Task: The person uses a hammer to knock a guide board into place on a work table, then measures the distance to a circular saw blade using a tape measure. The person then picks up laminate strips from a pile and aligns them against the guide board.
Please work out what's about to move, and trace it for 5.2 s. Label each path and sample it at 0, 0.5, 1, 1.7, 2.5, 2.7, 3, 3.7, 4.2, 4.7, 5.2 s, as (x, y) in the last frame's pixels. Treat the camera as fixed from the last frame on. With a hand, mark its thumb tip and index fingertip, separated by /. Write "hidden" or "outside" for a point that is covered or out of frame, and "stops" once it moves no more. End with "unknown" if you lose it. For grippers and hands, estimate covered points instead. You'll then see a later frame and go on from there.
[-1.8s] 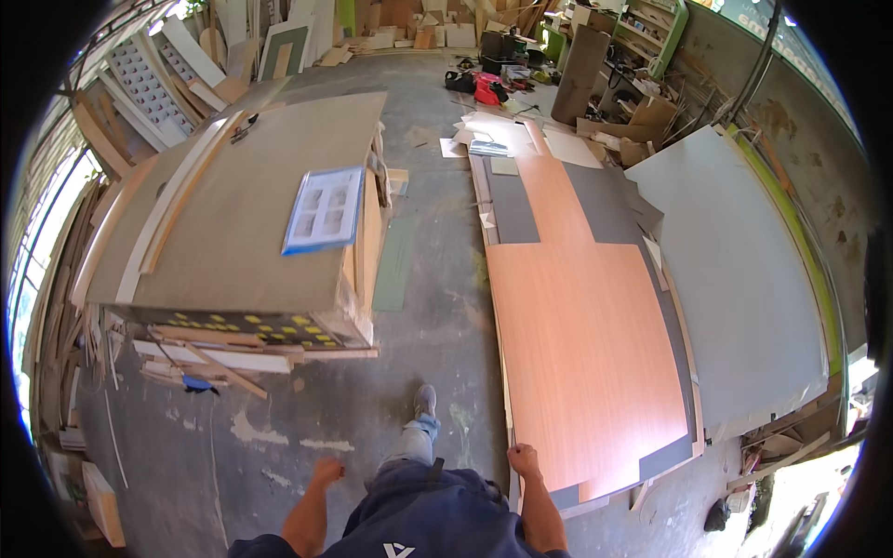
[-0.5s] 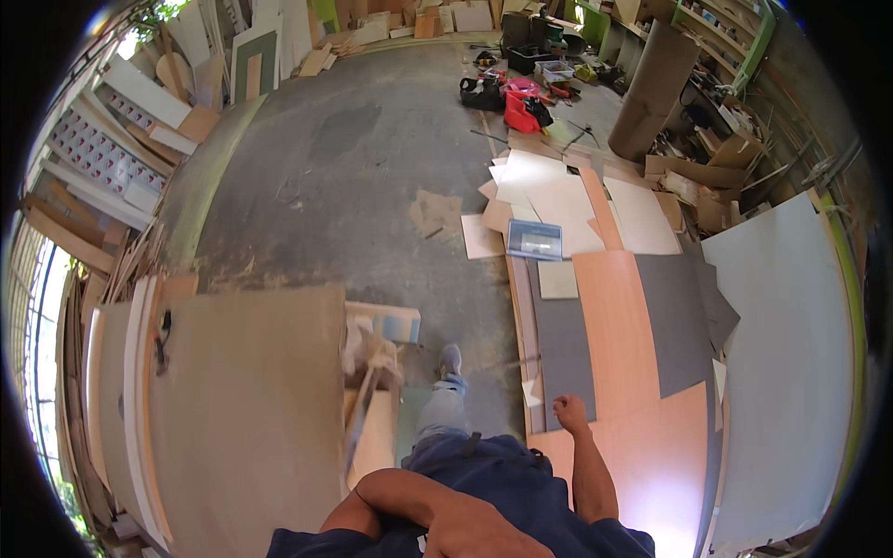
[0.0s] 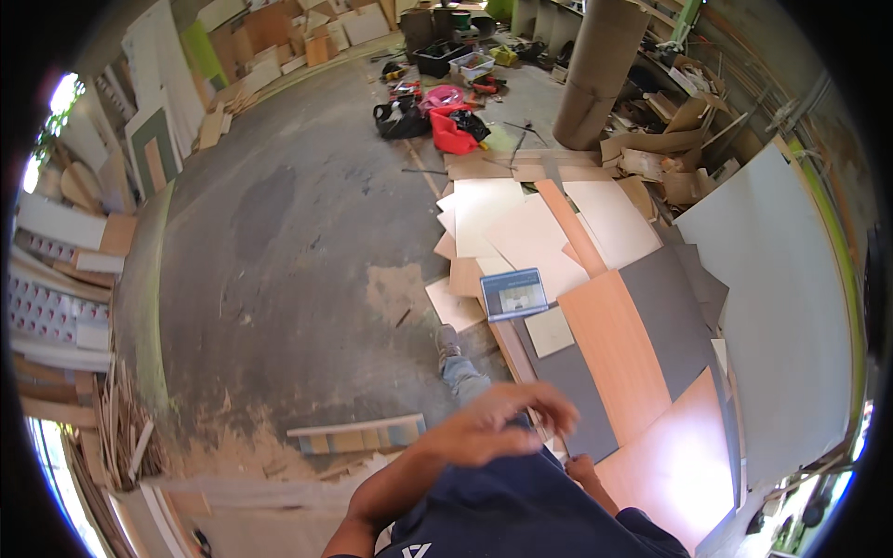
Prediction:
long narrow wood-grain laminate strip: (571, 227) (571, 227) (571, 227) (571, 227) (564, 229) (562, 218) (546, 159) (461, 72) (478, 47) (353, 74) (288, 111)
left hand: (537, 439)/(566, 417) (312, 332)/(317, 334) (295, 224)/(295, 228) (468, 127)/(469, 131) (535, 199)/(534, 201) (536, 191)/(536, 194) (507, 138)/(504, 143) (409, 53)/(414, 57) (407, 81)/(409, 85) (415, 60)/(403, 73) (372, 88)/(362, 105)
right hand: (567, 461)/(566, 466) (495, 239)/(495, 243) (435, 225)/(434, 230) (407, 171)/(416, 179) (417, 146)/(421, 154) (417, 145)/(420, 153) (409, 150)/(408, 158) (467, 103)/(475, 105) (439, 29)/(453, 26) (295, 71)/(302, 69) (227, 121)/(235, 125)

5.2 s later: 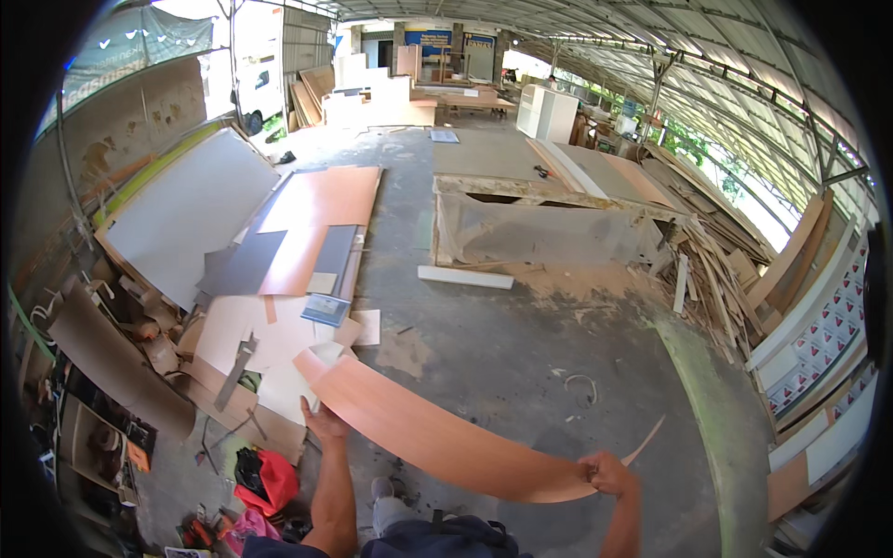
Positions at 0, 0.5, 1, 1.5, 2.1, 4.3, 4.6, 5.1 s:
long narrow wood-grain laminate strip: (446, 446) (481, 420) (494, 316) (549, 217) (573, 185) (629, 192) stops
left hand: (302, 398)/(330, 385) (302, 348)/(324, 331) (384, 227)/(395, 222) (527, 182)/(525, 161) (580, 164)/(580, 154) (620, 192)/(618, 192) (611, 189)/(608, 189) (607, 203)/(603, 203)
right hand: (596, 483)/(573, 474) (630, 466)/(621, 456) (654, 417)/(649, 413) (653, 414)/(651, 411) (654, 367)/(653, 371) (674, 276)/(673, 280) (670, 257)/(669, 261) (648, 225)/(650, 226)

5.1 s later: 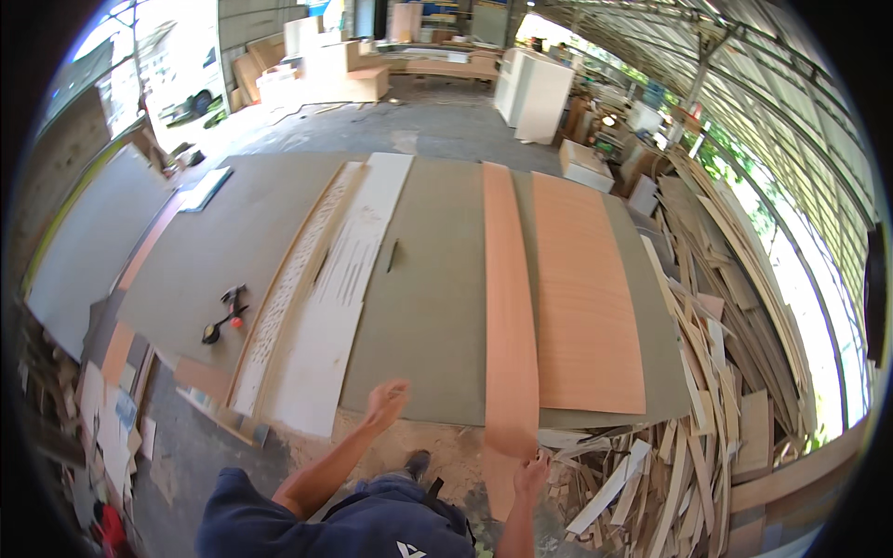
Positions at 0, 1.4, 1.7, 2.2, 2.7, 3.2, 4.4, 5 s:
long narrow wood-grain laminate strip: (511, 335) (484, 219) stops
scratched white laminate strip: (339, 290) (340, 285) (334, 281) (441, 267) (532, 299) (515, 296) stops
left hand: (402, 396)/(403, 386) (274, 391)/(257, 372) (273, 390)/(259, 374) (283, 393)/(256, 372) (283, 389)/(250, 367) (281, 398)/(251, 373) stops
right hand: (526, 458)/(534, 456) (350, 400)/(354, 403) (349, 388)/(354, 394) (465, 396)/(466, 398) (554, 420)/(553, 430) (428, 413)/(430, 413) (330, 419)/(339, 425) (327, 423)/(335, 430)

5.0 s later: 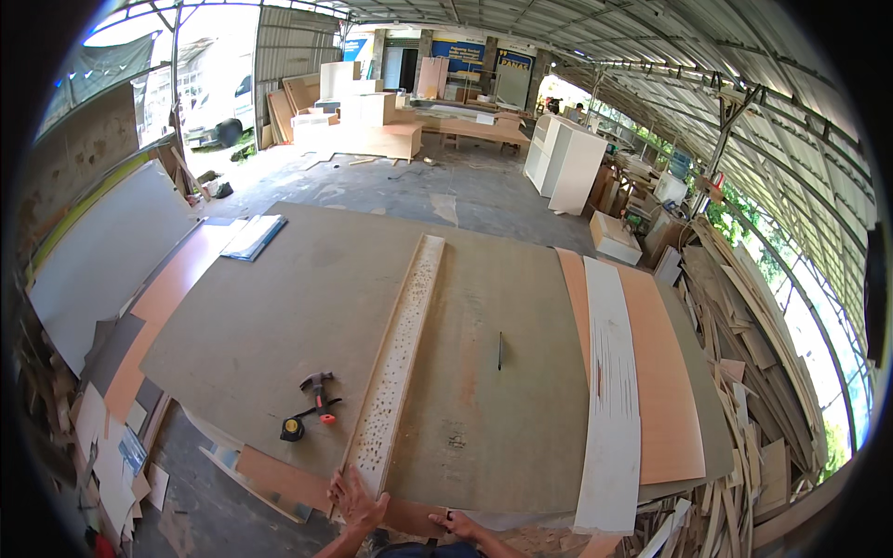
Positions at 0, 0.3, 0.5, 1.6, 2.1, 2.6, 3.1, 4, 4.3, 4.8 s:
T-shaped wooden guide board: (399, 360) (399, 358) (401, 357) (401, 358) (401, 357) (400, 357) (399, 360) (404, 360) (433, 364) (438, 363)
right hand: (430, 517)/(430, 520) (430, 517)/(428, 517) (432, 517)/(427, 515) (432, 516)/(428, 517) (431, 518)/(430, 519) (431, 518)/(431, 519) (433, 517)/(434, 521) (401, 515)/(416, 523) (412, 518)/(435, 523) (417, 523)/(433, 527)

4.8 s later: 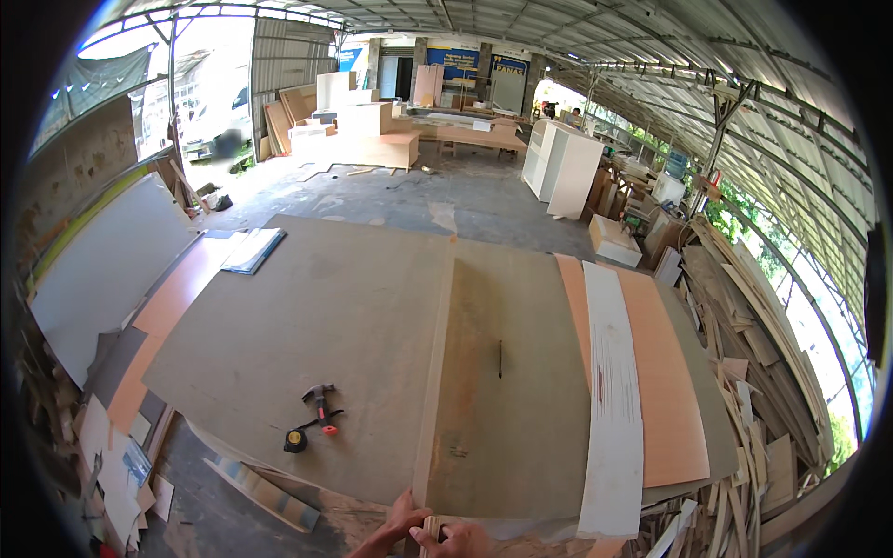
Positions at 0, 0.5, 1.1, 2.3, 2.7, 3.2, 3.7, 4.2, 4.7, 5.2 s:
T-shaped wooden guide board: (437, 372) (435, 379) (434, 375) (429, 389) (429, 386) (424, 383) (417, 381) (416, 380) (406, 381) (408, 380)
claw hammer with red and black handle: (322, 407) (322, 407) (318, 398) (460, 478) (447, 456) (467, 459) (459, 455) (434, 458) (454, 451) (431, 453)
left hand: (430, 510)/(421, 491) (418, 479)/(407, 472) (332, 406)/(321, 406) (417, 482)/(416, 462) (419, 482)/(422, 459) (411, 481)/(414, 458) (401, 479)/(404, 459) (397, 478)/(401, 462) (388, 478)/(393, 462) (389, 478)/(393, 459)
right hand: (418, 531)/(435, 535) (431, 514)/(441, 525) (461, 497)/(453, 519) (456, 479)/(449, 486) (447, 458)/(447, 463) (456, 461)/(455, 467) (438, 462)/(443, 464) (429, 460)/(436, 463) (429, 458)/(437, 460) (423, 459)/(422, 463)

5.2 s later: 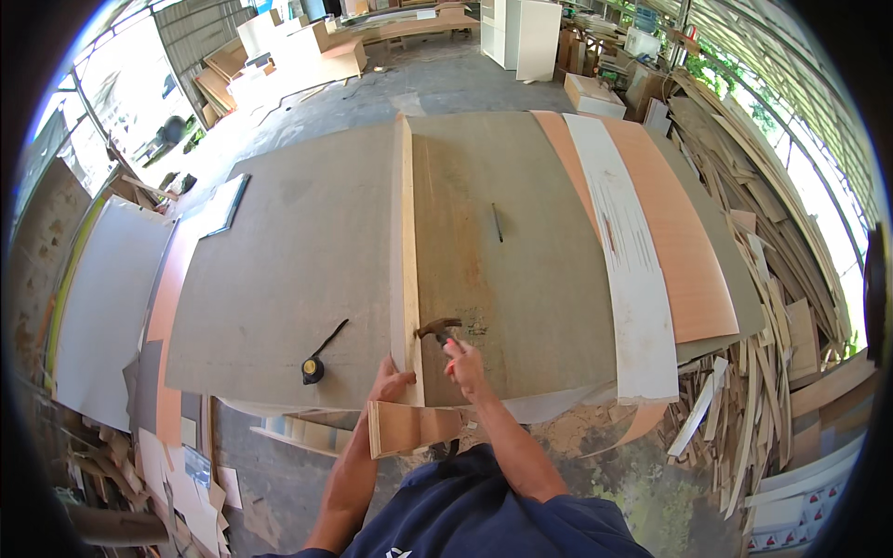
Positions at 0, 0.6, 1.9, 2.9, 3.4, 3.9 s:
T-shaped wooden guide board: (406, 269) (399, 305) (401, 320) (388, 352) (413, 324) (386, 298)
claw hammer with red and black handle: (446, 339) (462, 334) (424, 347) (431, 302) (449, 288) (501, 341)
left hand: (414, 378)/(414, 356) (392, 432)/(385, 398) (385, 461)/(382, 424) (371, 529)/(368, 500) (370, 521)/(370, 494) (392, 430)/(382, 396)
right hand: (443, 348)/(444, 353) (460, 334)/(458, 341) (432, 348)/(436, 349) (435, 299)/(436, 303) (442, 292)/(442, 296) (509, 342)/(503, 332)

